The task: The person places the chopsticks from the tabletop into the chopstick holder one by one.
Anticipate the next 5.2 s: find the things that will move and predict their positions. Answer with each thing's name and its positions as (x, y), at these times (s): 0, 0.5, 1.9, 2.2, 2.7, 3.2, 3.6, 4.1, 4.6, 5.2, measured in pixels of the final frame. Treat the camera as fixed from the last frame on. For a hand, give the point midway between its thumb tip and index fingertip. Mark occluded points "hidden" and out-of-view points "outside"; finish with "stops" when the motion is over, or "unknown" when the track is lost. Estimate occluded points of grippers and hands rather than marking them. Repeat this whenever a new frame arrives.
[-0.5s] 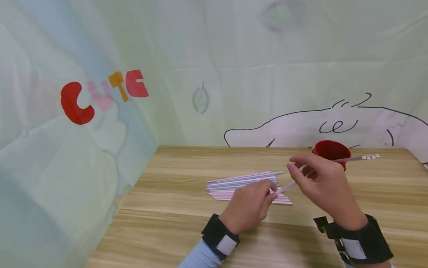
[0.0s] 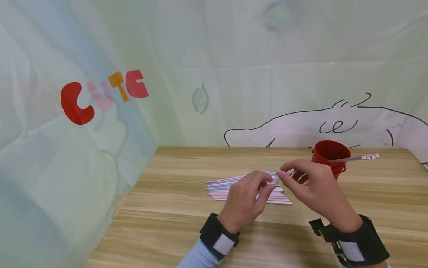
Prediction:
pale pink chopstick: (273, 184) (275, 183) (303, 167) (304, 166) (310, 162) (315, 158) (323, 153) (333, 149) (340, 147) (343, 151)
left hand: (264, 183) (265, 183) (263, 184) (263, 187) (264, 191) (263, 194) (259, 198) (256, 201) (256, 202) unknown
right hand: (271, 173) (269, 176) (298, 151) (301, 150) (304, 149) (310, 145) (320, 143) (332, 139) (339, 136) (343, 134)

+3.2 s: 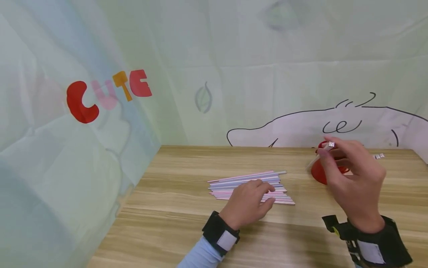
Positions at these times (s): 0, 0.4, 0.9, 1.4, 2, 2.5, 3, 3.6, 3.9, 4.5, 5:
pale pink chopstick: (318, 157) (326, 153) (336, 149) (344, 147) (347, 151) (324, 152) stops
pale pink chopstick: hidden (256, 202) (256, 202) (256, 202) (256, 202) (256, 203) (256, 203) (260, 212) (260, 216) (261, 215) (267, 214)
left hand: (265, 194) (261, 197) (258, 200) (258, 202) unknown
right hand: (314, 144) (323, 142) (336, 138) (343, 136) (347, 134) (348, 135) (340, 137) (334, 140) (330, 140) (325, 142) (321, 144)

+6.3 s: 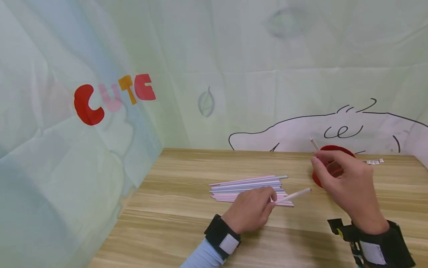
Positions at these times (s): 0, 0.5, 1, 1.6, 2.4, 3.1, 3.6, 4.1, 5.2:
pale pink chopstick: (278, 202) (281, 192) (280, 188) (282, 188) (297, 177) (312, 169) (324, 161) (341, 153) (332, 156)
left hand: (266, 201) (267, 194) (266, 190) (268, 189) (269, 194) (269, 198) (267, 200) (261, 203) (260, 205)
right hand: (304, 158) (294, 166) (286, 174) (284, 179) (295, 169) (304, 159) (316, 150) (334, 143) (344, 139)

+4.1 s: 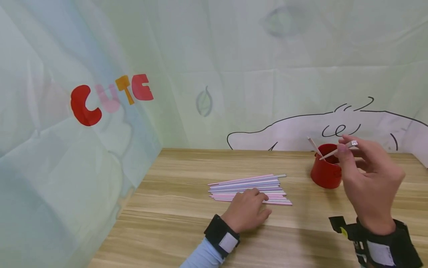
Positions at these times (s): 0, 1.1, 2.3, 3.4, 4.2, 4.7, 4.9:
pale pink chopstick: (336, 152) (326, 154) stops
pink chopstick: (254, 202) (255, 204) (256, 213) (261, 220) (269, 208) (271, 198) (273, 192)
left hand: (260, 202) (258, 204) (251, 211) (254, 216) (261, 205) (263, 195) (263, 192)
right hand: (331, 142) (341, 138) (332, 141) (303, 155) (287, 165) (282, 173) (281, 177)

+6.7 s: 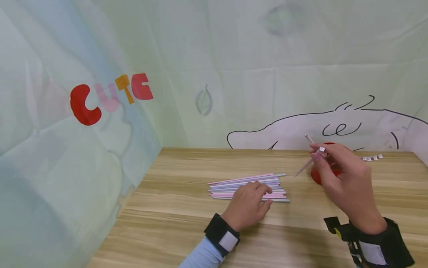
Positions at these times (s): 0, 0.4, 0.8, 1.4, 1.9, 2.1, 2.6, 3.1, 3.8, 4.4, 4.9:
pink chopstick: (309, 163) (319, 159) (331, 153) (341, 151) (354, 158) stops
pale blue chopstick: (251, 199) (251, 199) (251, 199) (251, 199) (252, 201) (253, 205) (254, 210) (258, 212) (266, 206) (272, 195) (276, 189)
left hand: (262, 196) (259, 198) (255, 200) (255, 200) (254, 201) (252, 202) (251, 207) (252, 209) (258, 203) (262, 195) (264, 190)
right hand: (302, 153) (310, 148) (324, 141) (336, 138) (334, 137) (333, 139) (326, 141) (317, 146) (300, 157) (291, 164) (283, 172)

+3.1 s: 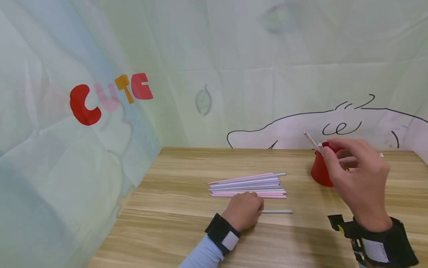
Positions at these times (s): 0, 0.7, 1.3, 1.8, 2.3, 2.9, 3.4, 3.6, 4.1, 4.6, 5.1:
pale blue chopstick: (258, 211) (266, 205) (272, 195) (276, 188) (276, 189) (290, 180) (303, 169) (307, 167) (322, 152) (334, 156) (334, 154)
left hand: (252, 208) (258, 203) (262, 194) (264, 189) (266, 189) (268, 197) (267, 200) (266, 200) (260, 202) stops
right hand: (317, 146) (300, 157) (291, 164) (283, 172) (282, 178) (288, 165) (302, 155) (304, 153) (311, 149) (320, 146) (320, 145)

